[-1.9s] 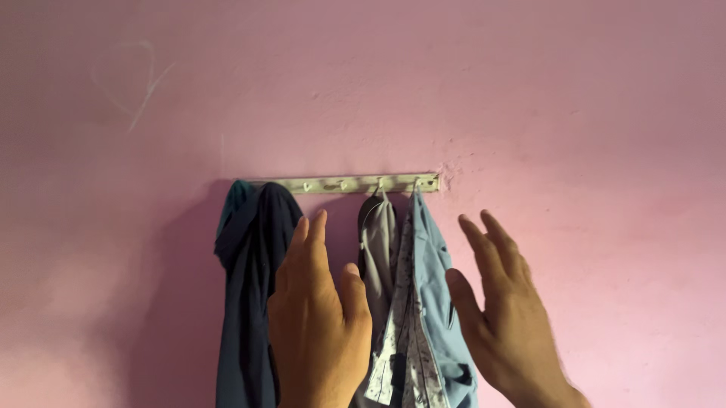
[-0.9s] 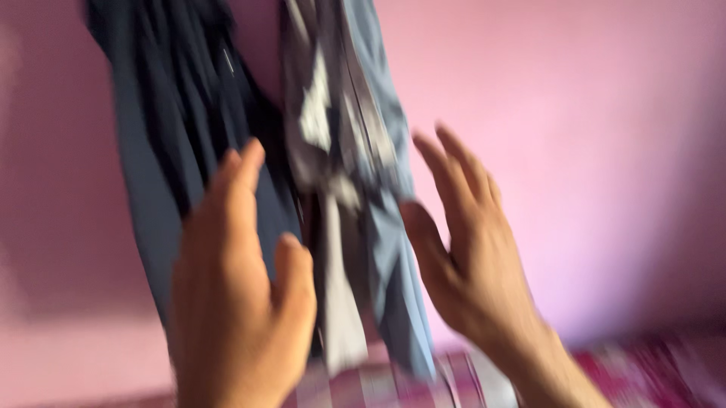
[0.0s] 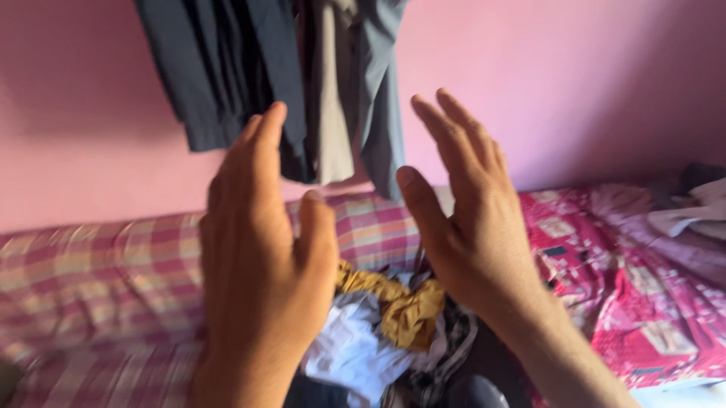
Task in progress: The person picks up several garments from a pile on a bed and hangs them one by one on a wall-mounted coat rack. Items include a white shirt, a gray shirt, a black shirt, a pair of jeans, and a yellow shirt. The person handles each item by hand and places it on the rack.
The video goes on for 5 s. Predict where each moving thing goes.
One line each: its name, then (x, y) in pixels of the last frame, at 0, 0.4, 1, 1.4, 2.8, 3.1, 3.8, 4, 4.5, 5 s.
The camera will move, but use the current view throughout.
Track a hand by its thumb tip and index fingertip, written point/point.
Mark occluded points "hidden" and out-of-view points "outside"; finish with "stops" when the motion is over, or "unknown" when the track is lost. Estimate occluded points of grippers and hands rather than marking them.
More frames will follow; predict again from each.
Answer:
white shirt: (349, 346) (349, 346) (349, 346) (349, 346) (349, 346) (358, 311) (372, 266) (380, 250) (407, 217) (407, 175)
left hand: (306, 191)/(268, 110) (341, 223)/(302, 157) (367, 248)/(341, 206) (373, 247)/(352, 212) (357, 321)/(339, 296) (356, 317)/(354, 309) (366, 242)/(366, 234) (354, 225)/(347, 217) (404, 221)/(380, 194) (389, 251)/(352, 224)
right hand: (404, 171)/(422, 98) (410, 204)/(427, 140) (422, 233)/(426, 191) (426, 237)/(424, 202) (365, 324)/(367, 295) (369, 322)/(365, 294) (394, 254)/(391, 243) (405, 217)/(397, 210) (418, 164)/(408, 157) (424, 116)/(411, 100)

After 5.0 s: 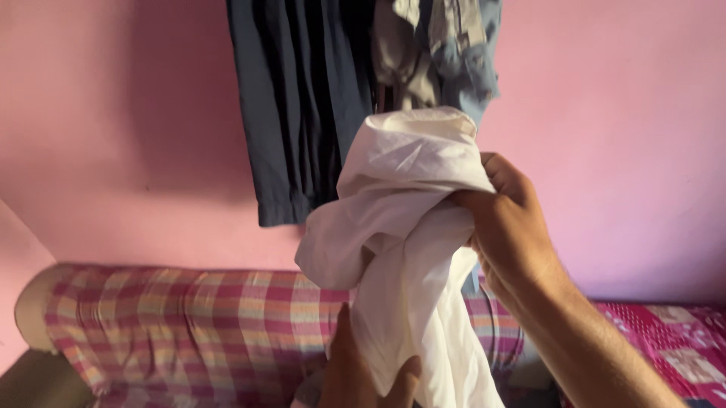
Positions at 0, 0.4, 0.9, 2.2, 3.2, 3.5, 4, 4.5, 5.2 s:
white shirt: (411, 272) (407, 267) (461, 266) (470, 214) (472, 200) (399, 165) (467, 205) (461, 220) (403, 209)
left hand: (405, 357)/(362, 308) (397, 269)/(393, 251) (452, 85)/(451, 118) outside/(472, 24) outside outside unknown
right hand: (453, 186)/(441, 163) (429, 223)/(451, 172) (460, 233)/(495, 96) (596, 40)/outside unknown

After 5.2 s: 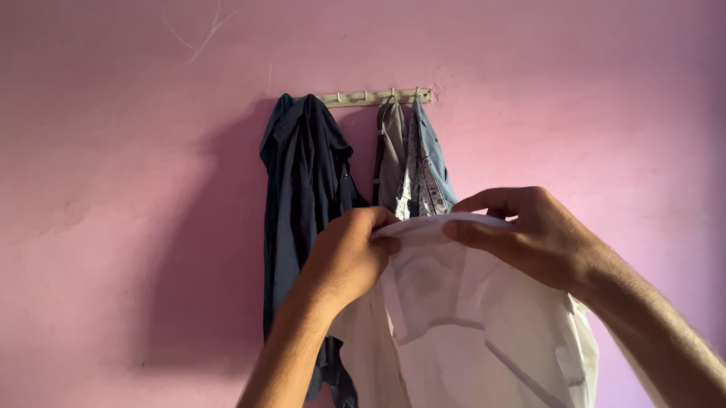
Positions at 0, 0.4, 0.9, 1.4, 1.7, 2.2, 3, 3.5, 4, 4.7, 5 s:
white shirt: (454, 317) (418, 312) (373, 288) (405, 224) (404, 180) (395, 164) (368, 167) (361, 176) (356, 186) (354, 194) (353, 205)
left hand: (395, 240)/(396, 232) (368, 216)/(362, 202) (332, 226)/(330, 206) (358, 188)/(381, 174) (370, 165)/(390, 144) (358, 158)/(371, 145) (332, 146)/(343, 133) (328, 149)/(337, 138) (332, 145)/(334, 133) (336, 166)/(336, 166) (335, 184)/(335, 184)
right hand: (453, 229)/(460, 224) (433, 221)/(411, 200) (416, 210)/(396, 192) (438, 182)/(407, 178) (440, 161)/(405, 147) (414, 154)/(390, 140) (378, 133)/(367, 131) (370, 137)/(355, 132) (356, 142)/(347, 134) (361, 170)/(359, 166) (360, 194)/(360, 193)

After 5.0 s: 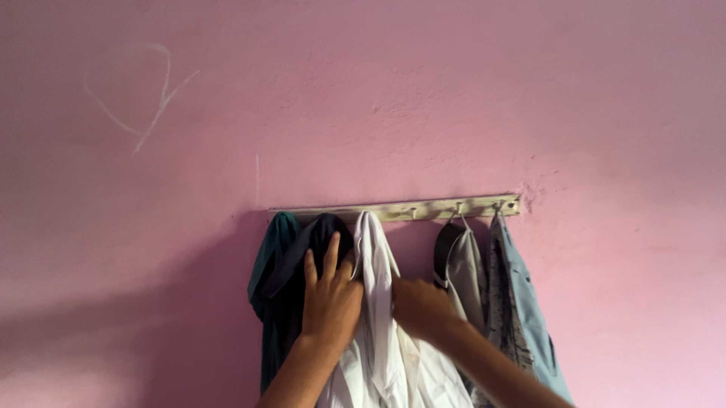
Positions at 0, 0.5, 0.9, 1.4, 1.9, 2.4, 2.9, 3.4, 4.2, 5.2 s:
left hand: (352, 291)/(352, 289) (357, 340)/(352, 325) (348, 329)/(351, 312) (366, 316)/(344, 255) (423, 384)/(374, 291) outside/(383, 385) outside unknown
right hand: (395, 302)/(395, 294) (402, 337)/(391, 320) (421, 349)/(391, 311) (471, 308)/(444, 254) (604, 342)/(586, 252) outside/(635, 338) outside unknown

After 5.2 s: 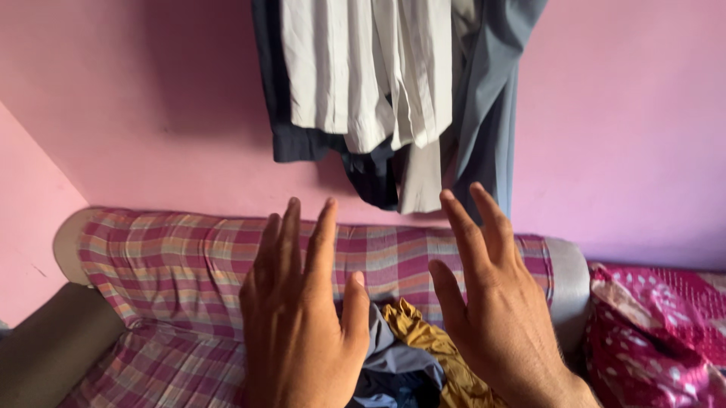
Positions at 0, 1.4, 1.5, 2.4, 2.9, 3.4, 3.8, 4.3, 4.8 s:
gray trousers: (386, 349) (386, 349) (386, 349) (386, 349) (386, 349) (375, 305) (377, 291) (402, 256) (447, 226)
left hand: (354, 278)/(325, 197) (365, 336)/(340, 290) (369, 339)/(345, 293) (366, 325)/(352, 294) (374, 301)/(355, 284) (372, 302)/(374, 298) (385, 278)/(387, 276) (415, 246)/(416, 247) (441, 201)/(439, 214)
right hand: (437, 268)/(451, 190) (431, 316)/(442, 275) (433, 317)/(444, 279) (410, 321)/(414, 292) (398, 320)/(400, 293) (387, 323)/(392, 290) (389, 300)/(393, 270) (437, 241)/(427, 222) (469, 214)/(457, 218)

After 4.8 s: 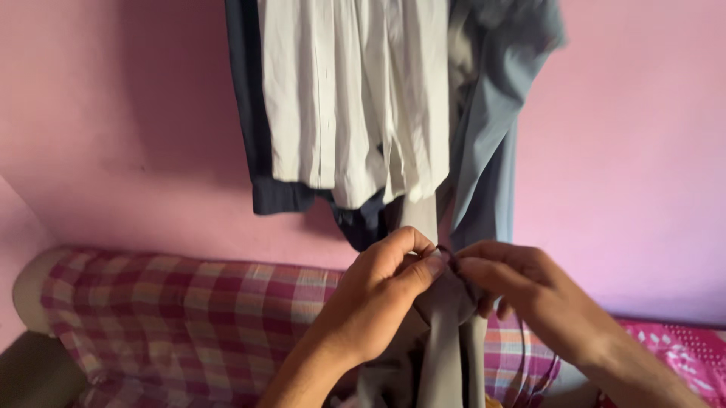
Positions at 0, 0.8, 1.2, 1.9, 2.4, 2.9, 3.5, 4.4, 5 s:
gray trousers: (442, 346) hidden hidden hidden outside outside outside outside outside
left hand: (438, 257)/(436, 271) (441, 158)/(383, 194) outside outside outside outside outside outside outside
right hand: (474, 266)/(459, 268) (524, 79)/(550, 74) outside outside outside outside outside outside outside

